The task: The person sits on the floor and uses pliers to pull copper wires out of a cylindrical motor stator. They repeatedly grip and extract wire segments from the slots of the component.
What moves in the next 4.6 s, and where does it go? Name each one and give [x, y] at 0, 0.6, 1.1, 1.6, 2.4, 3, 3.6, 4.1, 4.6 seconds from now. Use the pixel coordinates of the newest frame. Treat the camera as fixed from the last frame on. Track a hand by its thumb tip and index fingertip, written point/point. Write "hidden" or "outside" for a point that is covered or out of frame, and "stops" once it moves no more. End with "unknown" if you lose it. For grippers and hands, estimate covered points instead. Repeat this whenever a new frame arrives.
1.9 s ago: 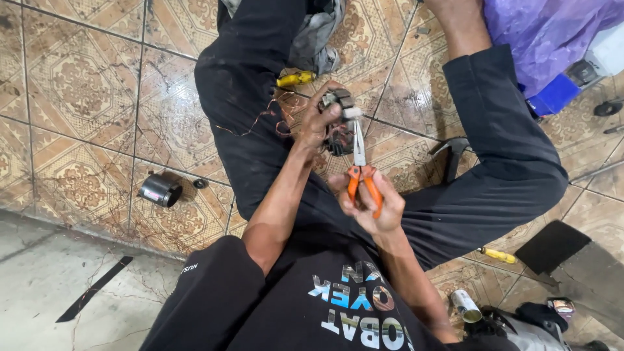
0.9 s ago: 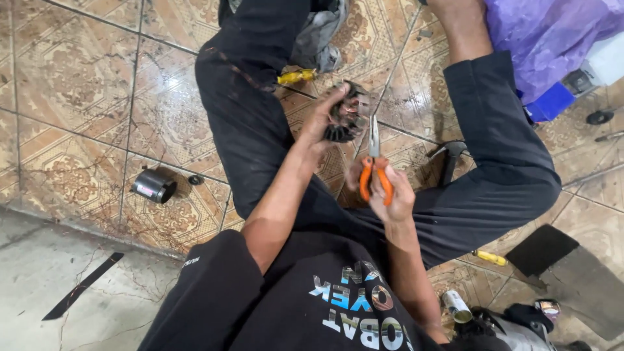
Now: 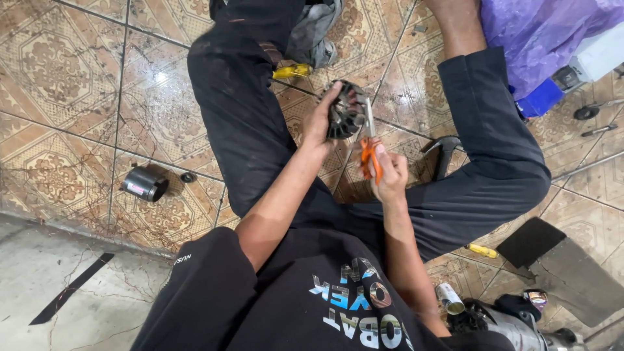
round metal motor stator: [345, 109] [351, 112] [347, 111] [362, 130] [338, 98] [324, 95] [307, 88] [324, 121] [320, 109]
orange-handled needle-nose pliers: [371, 144] [376, 142] [379, 146] [397, 158] [393, 153] [413, 153] [402, 164] [428, 160] [362, 144]
thin crinkled copper wire: [265, 51] hidden hidden hidden hidden [470, 95] [446, 104] [453, 90] hidden
left hand: [339, 83]/[341, 96] [352, 86]/[349, 98] [352, 89]/[336, 91] [378, 110]/[373, 115] [338, 70]/[347, 78] [325, 61]/[307, 66] [300, 58]/[309, 59] [323, 88]/[332, 97] [309, 88]/[304, 92]
right hand: [379, 145]/[370, 175] [383, 150]/[374, 171] [367, 149]/[369, 162] [414, 165]/[396, 162] [400, 158]/[384, 165] [424, 163]/[407, 185] [410, 180]/[397, 200] [444, 176]/[420, 196] [362, 145]/[359, 176]

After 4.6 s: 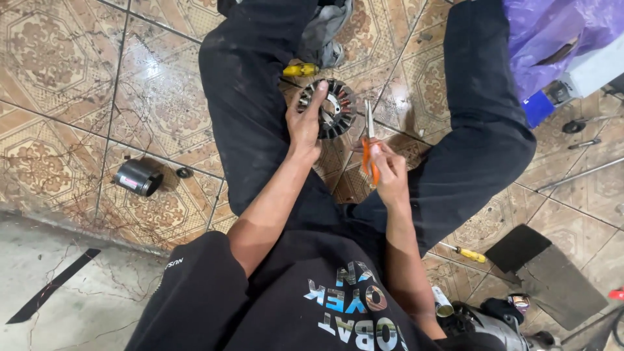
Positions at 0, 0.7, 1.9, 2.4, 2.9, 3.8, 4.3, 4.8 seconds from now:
round metal motor stator: [328, 108] [344, 108] [349, 115] [326, 106] [315, 87] [333, 102] [339, 108] [339, 104]
orange-handled needle-nose pliers: [370, 144] [375, 139] [418, 136] [437, 134] [440, 150] [364, 133] [367, 139] [363, 133]
thin crinkled copper wire: hidden hidden [471, 54] [480, 80] [480, 102] [483, 45] stops
left hand: [319, 86]/[312, 90] [351, 80]/[344, 87] [358, 92]/[352, 91] [328, 81]/[335, 81] [311, 60]/[302, 64] [337, 85]/[315, 85] [335, 78]/[333, 90] [348, 92]/[323, 88]
right hand: [370, 146]/[365, 177] [377, 141]/[369, 170] [431, 140]/[411, 165] [448, 143]/[433, 138] [449, 160]/[431, 163] [369, 137]/[360, 162] [386, 141]/[370, 154] [375, 136]/[362, 151]

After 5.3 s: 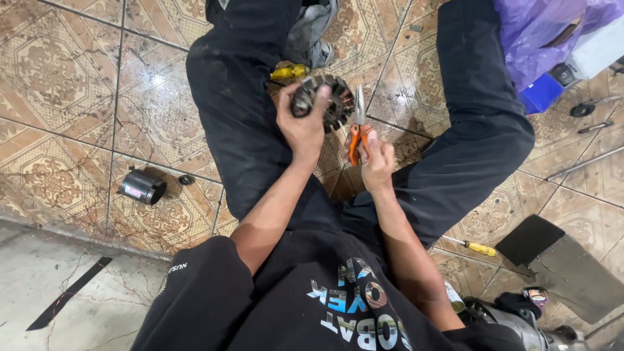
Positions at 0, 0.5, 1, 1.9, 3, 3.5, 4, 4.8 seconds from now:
round metal motor stator: [325, 102] [323, 96] [298, 89] [319, 101] [319, 95] [307, 93] [311, 89] [320, 106]
orange-handled needle-nose pliers: [359, 129] [380, 144] [397, 152] [350, 132] [372, 131] [379, 152] [418, 157] [359, 134]
left hand: [327, 88]/[306, 88] [333, 73]/[315, 67] [302, 64]/[293, 69] [321, 80]/[301, 77] [330, 69]/[312, 68] [315, 69]/[299, 69] [316, 70]/[299, 66] [320, 86]/[299, 87]
right hand: [363, 123]/[351, 155] [394, 148]/[378, 163] [414, 155]/[400, 181] [356, 125]/[347, 143] [383, 130]/[373, 158] [388, 152]/[376, 171] [439, 165]/[421, 186] [364, 139]/[357, 161]

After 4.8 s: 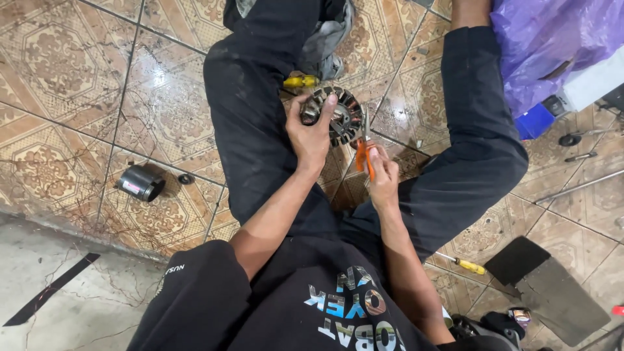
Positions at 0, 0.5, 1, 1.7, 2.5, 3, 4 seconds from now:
round metal motor stator: [332, 116] [334, 111] [319, 100] [329, 122] [314, 120] [320, 137] [337, 134]
orange-handled needle-nose pliers: [366, 146] [381, 150] [392, 166] [480, 157] [527, 179] [549, 177] [370, 173]
thin crinkled copper wire: hidden hidden hidden [470, 135] [463, 139] [472, 150] [492, 83]
left hand: [334, 97]/[314, 97] [345, 90]/[325, 88] [322, 76]/[305, 75] [342, 106]/[326, 101] [302, 94]/[298, 87] [320, 107]/[317, 104] [328, 104]/[324, 101]
right hand: [371, 151]/[362, 172] [388, 152]/[370, 164] [404, 165]/[391, 181] [493, 170]/[473, 157] [539, 198]/[525, 175] [561, 195]/[546, 173] [383, 185]/[362, 188]

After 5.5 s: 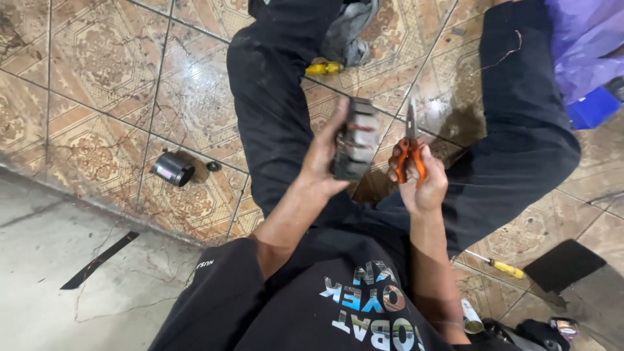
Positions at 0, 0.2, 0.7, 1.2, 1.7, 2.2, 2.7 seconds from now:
round metal motor stator: [355, 139] [379, 156] [386, 171] [377, 178] [365, 180] [379, 181] [384, 185]
orange-handled needle-nose pliers: [410, 147] [406, 146] [387, 113] [389, 118] hidden hidden hidden
left hand: [344, 97]/[358, 112] [371, 110]/[387, 125] [380, 125]/[391, 130] [374, 119]/[407, 156] [359, 126]/[406, 149] [370, 129]/[392, 137] [370, 138]/[393, 138]
right hand: [423, 147]/[408, 163] [417, 147]/[419, 167] [405, 145]/[400, 162] [404, 153]/[396, 162] [379, 154]/[383, 157] [381, 174]/[387, 156] [396, 175]/[400, 168]

